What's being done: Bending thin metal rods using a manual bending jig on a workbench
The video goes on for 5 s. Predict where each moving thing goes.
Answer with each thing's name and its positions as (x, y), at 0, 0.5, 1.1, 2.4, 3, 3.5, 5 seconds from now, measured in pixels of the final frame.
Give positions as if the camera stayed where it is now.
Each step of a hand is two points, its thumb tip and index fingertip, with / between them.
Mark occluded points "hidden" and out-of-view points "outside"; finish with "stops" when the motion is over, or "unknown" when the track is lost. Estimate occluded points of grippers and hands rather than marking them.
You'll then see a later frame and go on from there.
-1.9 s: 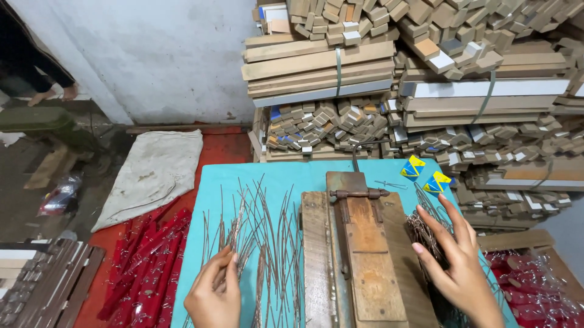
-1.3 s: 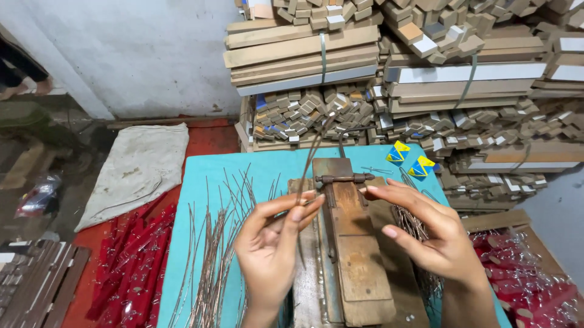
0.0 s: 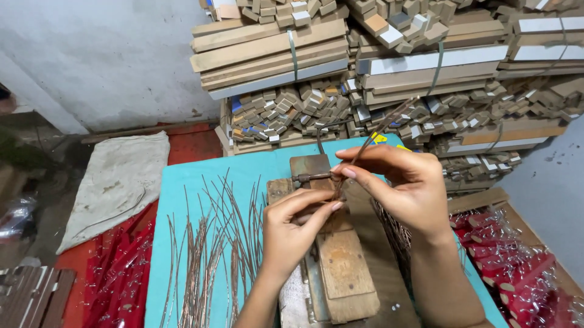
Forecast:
small bunch of thin copper rods: (359, 157) (356, 170) (354, 184) (325, 97) (304, 126) (304, 138) (292, 197)
left hand: (337, 204)/(335, 196) (335, 207)/(334, 195) (339, 211)/(337, 201) (311, 222)/(311, 193) (286, 246)/(292, 225) (304, 242)/(309, 217) (353, 278)/(325, 215)
right hand: (346, 174)/(346, 165) (349, 172)/(345, 167) (341, 182)/(342, 178) (339, 95)/(337, 89) (315, 118)/(314, 112) (313, 136)/(311, 132) (304, 119)/(307, 125)

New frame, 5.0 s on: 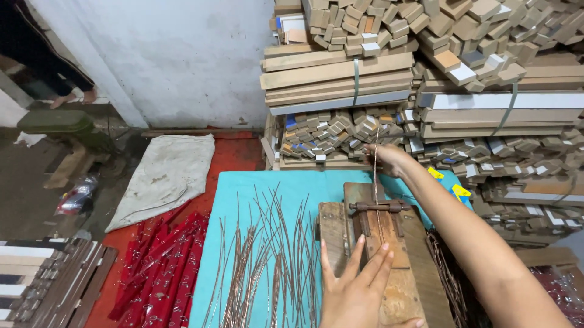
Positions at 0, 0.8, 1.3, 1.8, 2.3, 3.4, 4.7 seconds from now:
small bunch of thin copper rods: (376, 184) (376, 184) (376, 184) (376, 184) (376, 184) (376, 184) (460, 214)
curved metal jig lever: (374, 159) (422, 93) (489, 184) (477, 256) (487, 234) (376, 173) (372, 162)
left hand: (421, 325)/(389, 250) (416, 322)/(391, 246) (416, 314)/(382, 244) outside/(386, 249) outside/(399, 266) (408, 325)/(389, 265) (251, 305)/(237, 301)
right hand: (363, 145)/(366, 151) (430, 91)/(430, 76) (493, 256)/(526, 241) (499, 302)/(499, 326) (500, 325)/(490, 327) (365, 165)/(368, 152) (464, 183)/(452, 182)

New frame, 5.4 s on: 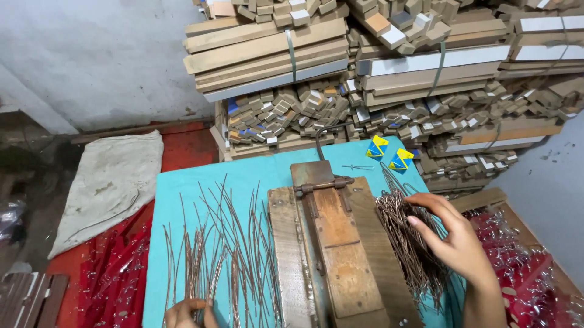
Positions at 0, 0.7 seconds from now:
left hand: (212, 305)/(204, 307) (242, 279)/(234, 264)
right hand: (412, 220)/(405, 200) (372, 252)/(358, 236)

